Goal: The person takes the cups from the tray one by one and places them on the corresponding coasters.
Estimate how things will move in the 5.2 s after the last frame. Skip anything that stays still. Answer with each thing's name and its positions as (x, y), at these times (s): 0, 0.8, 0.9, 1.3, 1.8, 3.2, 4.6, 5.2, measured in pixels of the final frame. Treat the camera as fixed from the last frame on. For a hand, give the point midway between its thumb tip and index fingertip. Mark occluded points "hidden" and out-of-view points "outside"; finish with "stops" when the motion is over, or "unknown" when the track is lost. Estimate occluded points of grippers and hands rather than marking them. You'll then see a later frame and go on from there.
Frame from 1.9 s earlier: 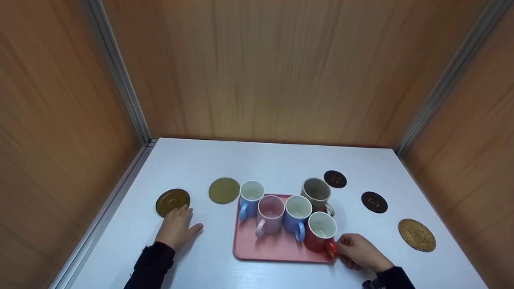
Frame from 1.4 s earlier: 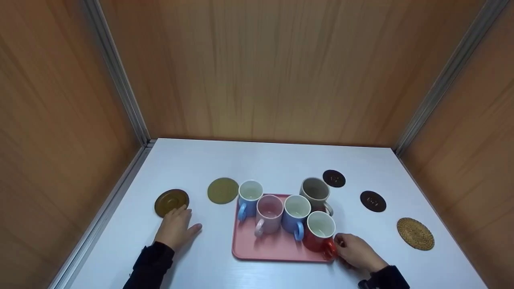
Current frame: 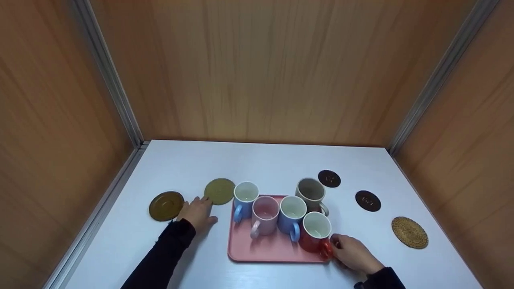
olive green round coaster: (220, 191) (220, 183) (221, 181) (220, 174) stops
left hand: (211, 210) (220, 204) (221, 202) (222, 192) (222, 189) (211, 213) (176, 219) (178, 222)

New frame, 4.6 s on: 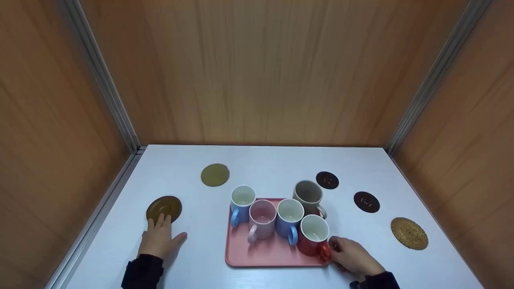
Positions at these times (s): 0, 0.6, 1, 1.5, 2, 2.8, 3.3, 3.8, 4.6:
glossy brown round coaster: (164, 210) (167, 211) (168, 212) (173, 213) (183, 212) (196, 212) (208, 207) (216, 201) (224, 191)
left hand: (173, 225) (174, 228) (175, 228) (180, 229) (189, 229) (202, 231) (213, 227) (217, 220) (221, 207)

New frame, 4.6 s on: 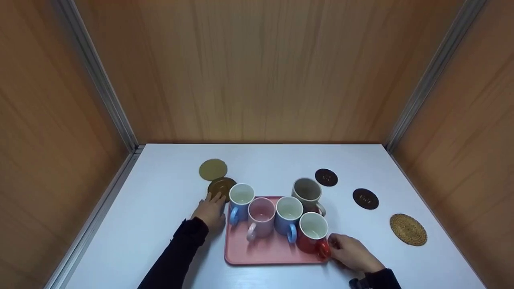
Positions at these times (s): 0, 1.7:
glossy brown round coaster: (222, 189) (243, 175)
left hand: (220, 206) (228, 187)

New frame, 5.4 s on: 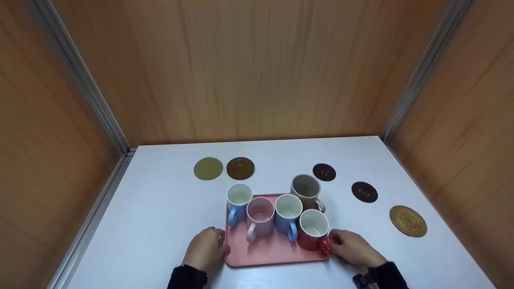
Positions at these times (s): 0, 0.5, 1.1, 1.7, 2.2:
small dark patterned coaster: (324, 172) (324, 172) (324, 172) (323, 171) (308, 167)
right hand: (322, 246) (327, 238) (330, 187) (324, 183) (310, 183)

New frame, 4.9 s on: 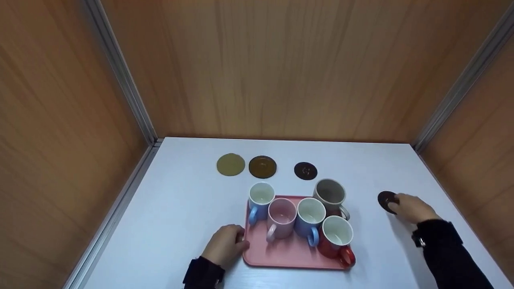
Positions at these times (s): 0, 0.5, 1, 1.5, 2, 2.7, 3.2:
small dark patterned coaster: (390, 202) (389, 200) (380, 191) (377, 188) (377, 188) (357, 179) hidden
right hand: (387, 200) (381, 209) (371, 200) (367, 195) (366, 197) (347, 193) unknown

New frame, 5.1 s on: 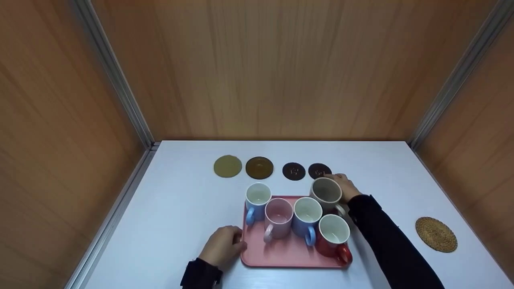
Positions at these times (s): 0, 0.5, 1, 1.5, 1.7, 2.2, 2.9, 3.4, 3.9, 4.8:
woven rattan coaster: (436, 234) (436, 234) (438, 236) (439, 237) (438, 237) (438, 236) (425, 217) (419, 211) (413, 205) (393, 195)

